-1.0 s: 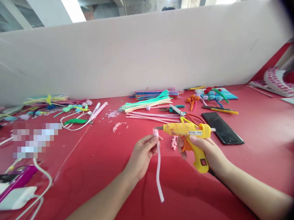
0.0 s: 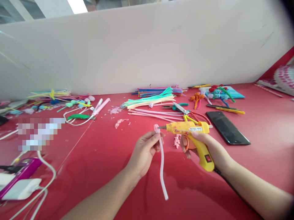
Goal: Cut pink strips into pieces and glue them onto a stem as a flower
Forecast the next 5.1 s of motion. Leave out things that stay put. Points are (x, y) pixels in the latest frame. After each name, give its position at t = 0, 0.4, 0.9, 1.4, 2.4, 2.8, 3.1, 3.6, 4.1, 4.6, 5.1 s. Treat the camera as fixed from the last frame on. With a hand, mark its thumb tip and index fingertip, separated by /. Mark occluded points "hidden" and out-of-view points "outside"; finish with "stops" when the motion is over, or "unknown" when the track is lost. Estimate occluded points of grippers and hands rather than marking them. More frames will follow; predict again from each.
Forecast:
yellow hot glue gun: (193, 131) (194, 133) (195, 137) (192, 144) (169, 149) (163, 163) (167, 164) stops
pink pipe cleaner stem with flower bud: (162, 156) (162, 156) (162, 156) (161, 157) (146, 139) (153, 154) (155, 155) (159, 163) (159, 167) (159, 169) (161, 172)
small pink pipe cleaner piece: hidden hidden hidden hidden hidden hidden hidden (177, 139) (176, 146) (175, 146) hidden
left hand: (159, 136)/(163, 135) (159, 135)/(162, 135) (158, 134)/(162, 134) (159, 136)/(161, 134) (142, 124)/(145, 124) (155, 131)/(155, 133) (159, 136)/(159, 140) (168, 145)/(168, 150) (172, 147)/(172, 152) (174, 150)/(173, 156) (172, 149)/(173, 153)
right hand: (191, 133)/(185, 141) (191, 136)/(185, 142) (189, 144)/(183, 146) (186, 154)/(184, 151) (175, 160)/(172, 150) (173, 153)/(171, 148) (183, 135)/(185, 136) (182, 139)/(177, 138) (180, 145)/(178, 148) (179, 145)/(178, 147) (180, 150)/(178, 145)

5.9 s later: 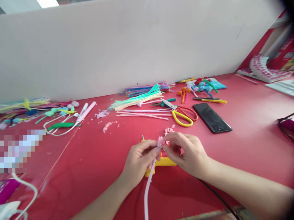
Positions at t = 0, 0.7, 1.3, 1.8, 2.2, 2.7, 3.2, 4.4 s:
yellow hot glue gun: (160, 162) (160, 162) (160, 162) (160, 162) (153, 161) (164, 138) (179, 130) (176, 141)
pink pipe cleaner stem with flower bud: (152, 171) (152, 169) (152, 170) (152, 170) (146, 152) (136, 149) (153, 170) (148, 152)
left hand: (160, 148)/(163, 150) (159, 150)/(163, 146) (159, 150)/(162, 151) (157, 147)/(159, 149) (142, 132)/(146, 136) (136, 131)/(141, 133) (160, 144)/(167, 154) (144, 135)/(150, 138)
right hand: (168, 148)/(165, 143) (168, 152)/(165, 147) (169, 151)/(165, 146) (170, 149)/(167, 145) (161, 167)/(156, 158) (168, 148)/(166, 140) (166, 141)/(166, 138) (168, 149)/(167, 150)

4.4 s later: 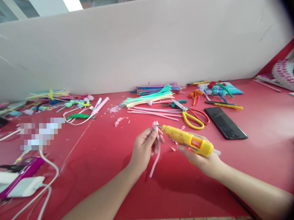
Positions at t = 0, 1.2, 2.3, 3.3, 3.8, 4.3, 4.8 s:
yellow hot glue gun: (188, 141) (183, 142) (168, 169) stops
pink pipe cleaner stem with flower bud: (159, 148) (153, 129) (161, 154) (167, 164) stops
left hand: (156, 131)/(161, 135) (153, 127)/(156, 134) (164, 136)/(167, 143) (173, 146)/(175, 158) stops
right hand: (179, 148)/(178, 148) (177, 148)/(173, 142) (178, 145)/(176, 147) (182, 140)/(178, 142) (181, 141)/(178, 142) (180, 147)/(178, 141) (179, 146)/(175, 141)

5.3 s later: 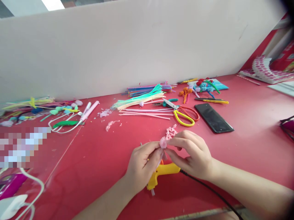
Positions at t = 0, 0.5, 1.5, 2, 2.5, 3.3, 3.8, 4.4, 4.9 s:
yellow hot glue gun: (161, 170) (161, 170) (153, 171) (166, 146) (176, 145) (175, 143) (175, 143) (172, 145) (168, 144)
pink pipe cleaner stem with flower bud: (162, 152) (162, 151) (142, 143) (141, 141) (148, 150) (149, 149) (148, 149) (149, 149) (141, 140)
left hand: (161, 151)/(166, 154) (162, 151)/(167, 155) (141, 131)/(146, 134) (140, 130)/(144, 136) (145, 133)/(148, 140) (145, 132)/(148, 139) (145, 133)/(148, 139) (145, 132)/(147, 140) (137, 127)/(142, 129)
right hand: (170, 151)/(168, 145) (170, 150)/(166, 144) (162, 177)/(159, 167) (170, 155)/(169, 149) (170, 154)/(169, 153) (170, 151)/(172, 152) (170, 151)/(172, 152) (168, 153)/(172, 154) (166, 152)/(168, 150)

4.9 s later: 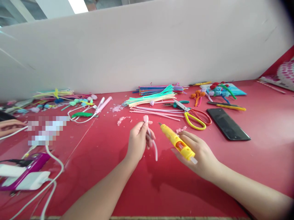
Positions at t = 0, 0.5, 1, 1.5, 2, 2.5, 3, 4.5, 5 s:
yellow hot glue gun: (178, 143) (174, 159) (174, 159) (174, 159) (174, 159) (174, 159) (174, 159) (174, 159) (165, 159)
pink pipe cleaner stem with flower bud: (151, 137) (157, 145) (160, 150) (166, 158) (166, 160) (167, 160) (167, 160) (167, 160) (159, 146)
left hand: (149, 124)/(153, 126) (157, 129)/(160, 136) (160, 133)/(164, 139) (171, 142)/(172, 151) (171, 144)/(170, 155) (171, 143)/(171, 155) (172, 144)/(172, 155) (171, 144)/(171, 156) (162, 133)/(164, 141)
right hand: (175, 151)/(178, 150) (177, 144)/(175, 141) (188, 134)/(188, 137) (182, 142)/(181, 144) (181, 141)/(179, 141) (179, 142)/(176, 140) (178, 143)/(175, 140) (179, 143)/(175, 140) (173, 161)/(171, 153)

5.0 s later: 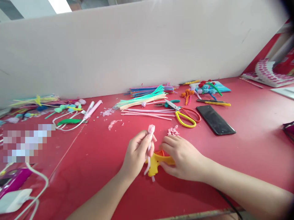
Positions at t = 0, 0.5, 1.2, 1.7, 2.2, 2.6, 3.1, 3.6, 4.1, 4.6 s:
yellow hot glue gun: (157, 161) (162, 144) (175, 145) (175, 145) (175, 146) (175, 146) (174, 146) (171, 144) (158, 163) (158, 163)
pink pipe cleaner stem with flower bud: (150, 149) (136, 139) (146, 149) (147, 151) (147, 151) (147, 151) (147, 151) (137, 137) (143, 142) (151, 155)
left hand: (152, 135)/(155, 143) (136, 128)/(141, 130) (146, 133)/(149, 140) (147, 133)/(150, 139) (147, 132)/(149, 140) (148, 133)/(149, 141) (147, 132)/(149, 140) (139, 126)/(143, 129) (144, 128)/(151, 130) (153, 135)/(159, 141)
right hand: (165, 162)/(163, 154) (173, 152)/(167, 143) (167, 155)/(172, 155) (167, 154)/(174, 155) (166, 154)/(171, 154) (166, 155)/(171, 153) (166, 155)/(173, 155) (166, 154)/(172, 153) (171, 140)/(169, 139) (169, 140)/(170, 144)

